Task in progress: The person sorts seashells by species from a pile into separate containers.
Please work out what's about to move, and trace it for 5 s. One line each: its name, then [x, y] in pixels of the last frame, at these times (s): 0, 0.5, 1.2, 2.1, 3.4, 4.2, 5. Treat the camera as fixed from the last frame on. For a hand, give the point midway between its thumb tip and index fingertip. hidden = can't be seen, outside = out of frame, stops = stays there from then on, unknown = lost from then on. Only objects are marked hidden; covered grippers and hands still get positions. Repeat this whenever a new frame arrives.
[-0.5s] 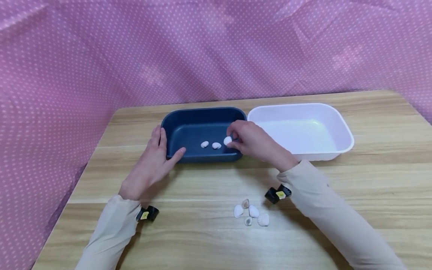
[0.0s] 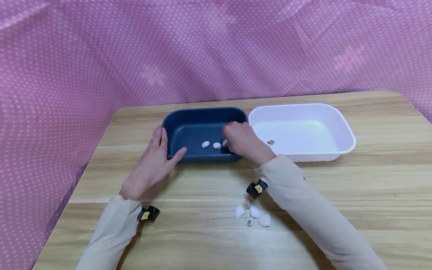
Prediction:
white ribbed seashell: [254, 211] [254, 211] [254, 211] [255, 210] [254, 206] [249, 191] [236, 174]
right hand: [221, 141] [223, 144] [234, 161] [250, 211] [249, 207] [246, 193] [233, 176]

